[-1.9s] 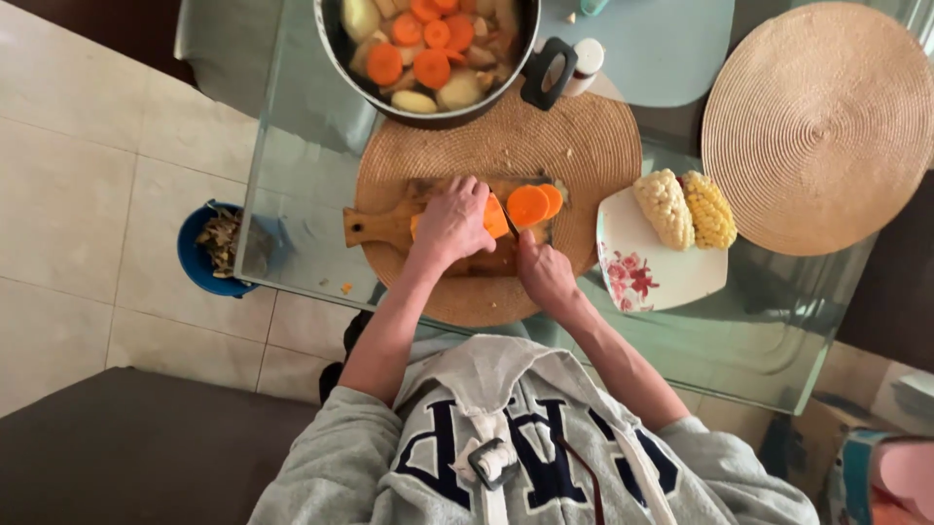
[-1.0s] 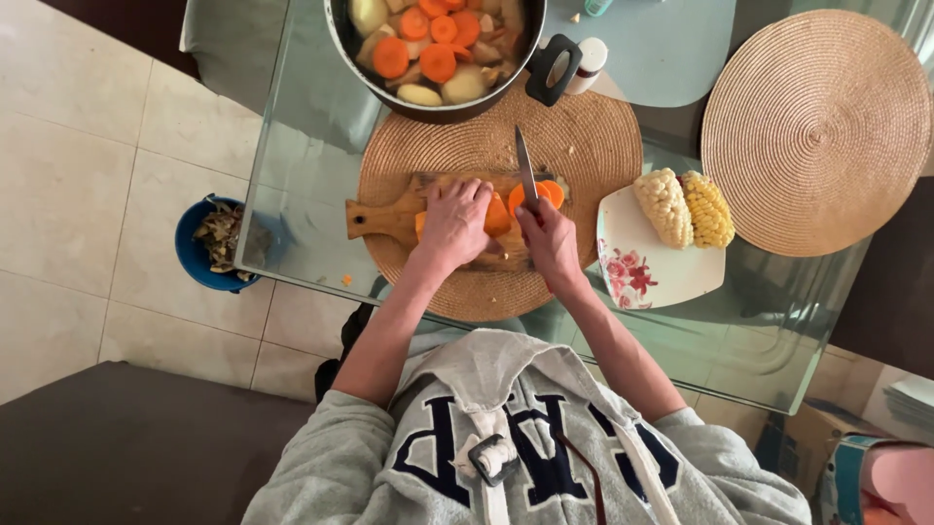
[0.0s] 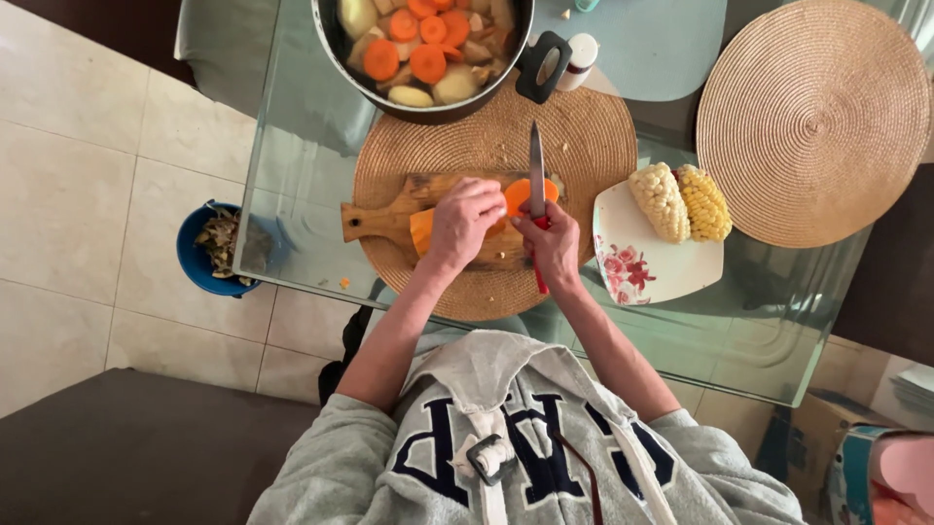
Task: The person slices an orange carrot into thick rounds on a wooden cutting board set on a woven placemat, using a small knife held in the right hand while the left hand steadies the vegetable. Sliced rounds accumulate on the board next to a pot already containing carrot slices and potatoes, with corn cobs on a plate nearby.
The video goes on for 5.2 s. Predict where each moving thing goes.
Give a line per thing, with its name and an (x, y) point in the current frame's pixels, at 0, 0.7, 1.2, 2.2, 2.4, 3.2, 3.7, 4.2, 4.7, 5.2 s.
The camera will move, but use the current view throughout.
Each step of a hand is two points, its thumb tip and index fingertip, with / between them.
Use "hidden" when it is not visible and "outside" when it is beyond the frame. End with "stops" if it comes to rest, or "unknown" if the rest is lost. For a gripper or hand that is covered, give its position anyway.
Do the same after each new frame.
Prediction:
small knife with red handle: (537, 201) (548, 208) (537, 206) (543, 239) (545, 238) (542, 222) (534, 223) (526, 224) (524, 226) (519, 220)
large peeled carrot: (455, 225) (460, 229) (460, 229) (469, 207) (471, 205) (471, 204) (474, 202) (470, 203) stops
left hand: (504, 210)/(501, 203) (412, 162)/(407, 157) (455, 186)/(447, 164) (492, 233)/(482, 168) (491, 232)/(483, 168) (483, 215)/(480, 172) (479, 204)/(478, 167) (484, 224)/(477, 166) (476, 212)/(468, 176) (477, 217)/(474, 172)
right hand: (515, 219)/(523, 212) (525, 222)/(531, 216) (528, 220)/(527, 215) (551, 258)/(568, 266) (552, 256)/(571, 264) (562, 242)/(572, 244) (541, 244)/(557, 245) (531, 245)/(546, 242) (532, 249)/(547, 246) (532, 243)/(542, 240)

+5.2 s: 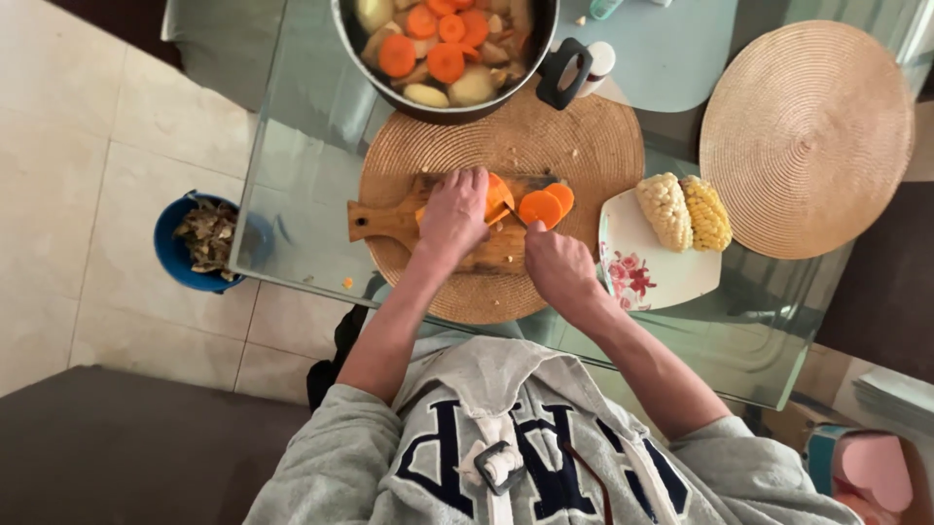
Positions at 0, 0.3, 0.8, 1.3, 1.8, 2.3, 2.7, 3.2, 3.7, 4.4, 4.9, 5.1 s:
left hand: (479, 218)/(478, 172) (475, 213)/(477, 173) (484, 224)/(477, 179) (470, 206)/(468, 164) (478, 212)/(478, 179) (473, 216)/(477, 177) (493, 206)/(489, 186) (482, 236)/(486, 178) (481, 233)/(486, 178) (485, 235)/(486, 174) (488, 234)/(486, 172) (492, 233)/(483, 170)

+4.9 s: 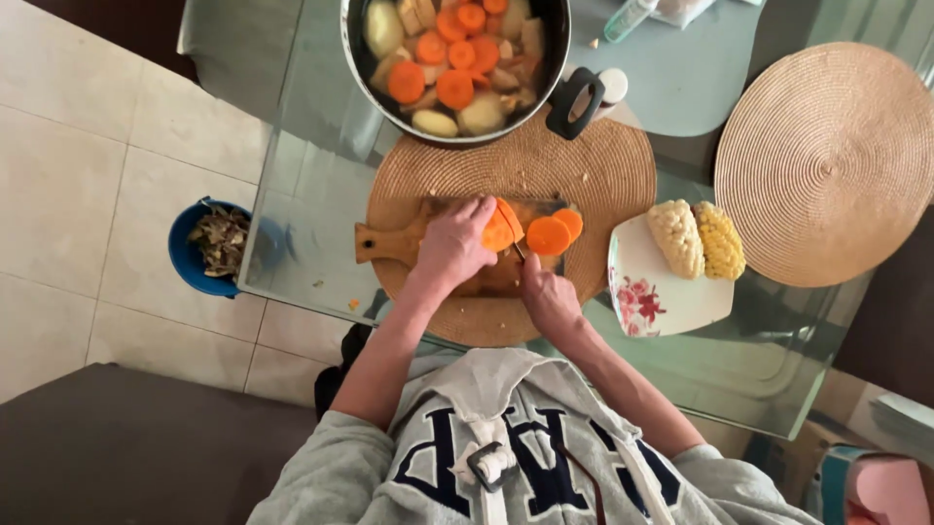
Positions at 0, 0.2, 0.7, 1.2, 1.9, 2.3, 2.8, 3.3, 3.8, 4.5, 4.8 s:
left hand: (491, 257)/(490, 197) (495, 256)/(487, 195) (489, 254)/(488, 195) (488, 257)/(486, 192) (474, 248)/(475, 195) (467, 241)/(475, 194) (481, 262)/(477, 201) (481, 264)/(471, 203) (472, 248)/(474, 208) (483, 262)/(478, 210) (484, 258)/(476, 211)
right hand: (520, 272)/(532, 271) (524, 271)/(537, 271) (537, 280)/(551, 281) (526, 276)/(541, 273) (519, 283)/(538, 275) (532, 290)/(548, 286) (528, 289)/(538, 284) (518, 285)/(532, 277) (521, 291)/(537, 286) (509, 272)/(519, 265) (516, 272)/(519, 264)

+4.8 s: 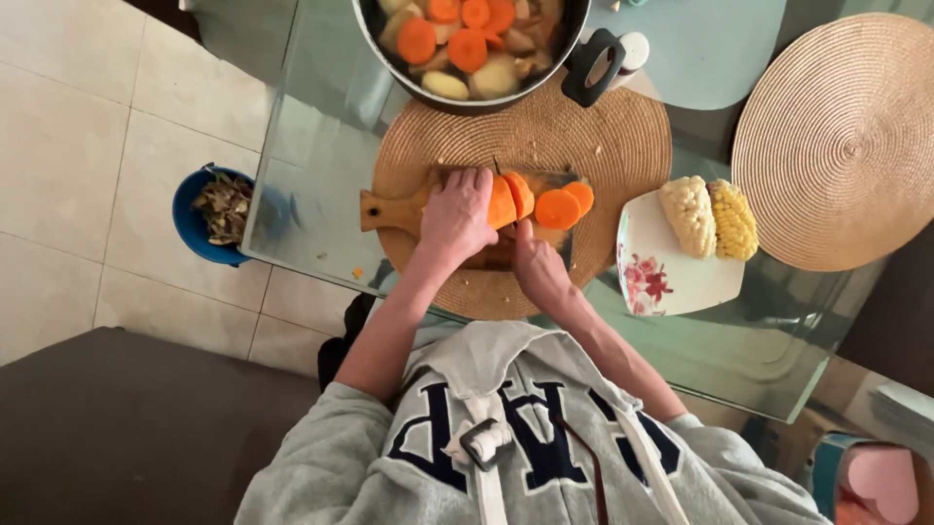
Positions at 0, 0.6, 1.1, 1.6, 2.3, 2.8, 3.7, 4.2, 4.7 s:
small knife with red handle: (517, 223) (519, 232) (522, 234) (551, 219) (560, 188) (587, 196) (598, 205) (534, 243) (538, 246)
thick round carrot slice: (521, 194) (521, 194) (528, 198) (528, 185) (540, 191) (550, 210) (541, 209) stops
left hand: (490, 233)/(484, 184) (491, 234)/(486, 181) (490, 237)/(485, 185) (482, 220)/(491, 173) (525, 211)/(534, 158) (542, 212)/(553, 156) (497, 257)/(502, 170) (485, 230)/(474, 168) (486, 230)/(481, 165)
right hand: (523, 249)/(525, 241) (517, 255)/(531, 252) (516, 253)/(533, 251) (542, 245)/(553, 244) (539, 207)/(552, 187) (562, 213)/(576, 213) (573, 213)/(586, 209) (540, 263)/(546, 258) (545, 267)/(561, 273)

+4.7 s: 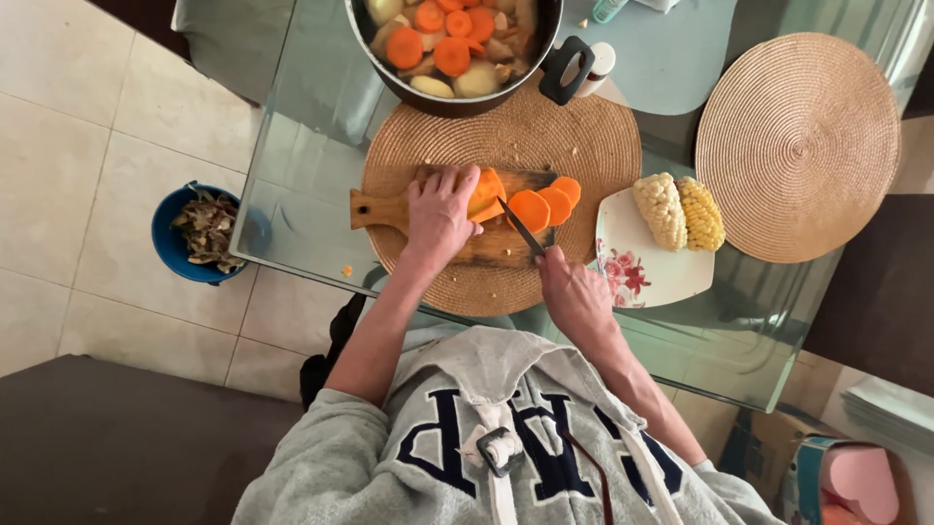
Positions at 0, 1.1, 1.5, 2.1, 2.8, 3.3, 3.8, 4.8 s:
small knife with red handle: (531, 242) (528, 225) (521, 219) (520, 221) (514, 215) stops
left hand: (479, 230)/(474, 166) (473, 215)/(474, 168) (479, 224)/(472, 162) (482, 225)/(473, 159) (481, 220)/(462, 158) (474, 199)/(474, 159) (470, 207)/(477, 160) (483, 223)/(474, 156)
right hand: (539, 262)/(555, 268) (539, 250)/(551, 248) (535, 247)/(545, 243) (529, 242)/(540, 240) (527, 238)/(536, 236) stops

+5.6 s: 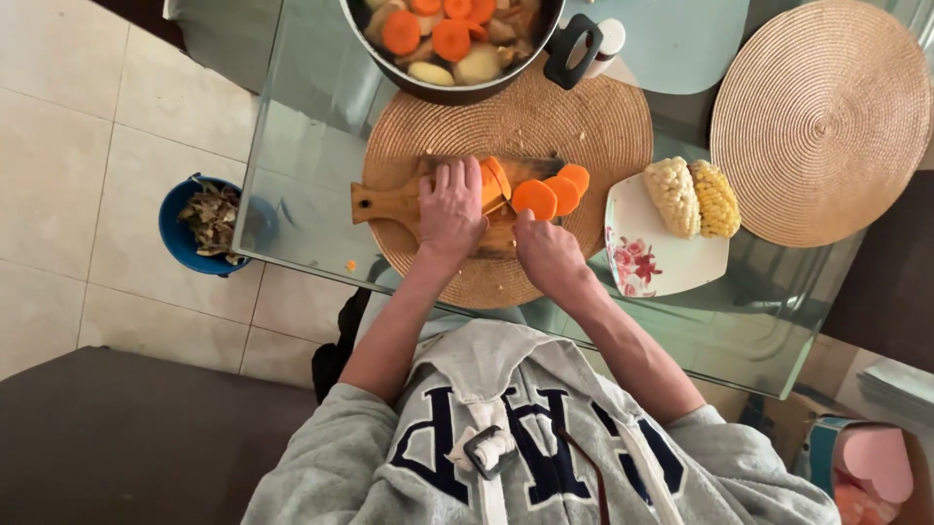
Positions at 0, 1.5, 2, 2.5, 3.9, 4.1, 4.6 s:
right hand: (516, 232)/(531, 230) (527, 249)/(544, 246) (534, 247)/(540, 241) (517, 241)/(529, 237) (517, 246)/(530, 240) (523, 248)/(528, 241) (515, 248)/(524, 241)

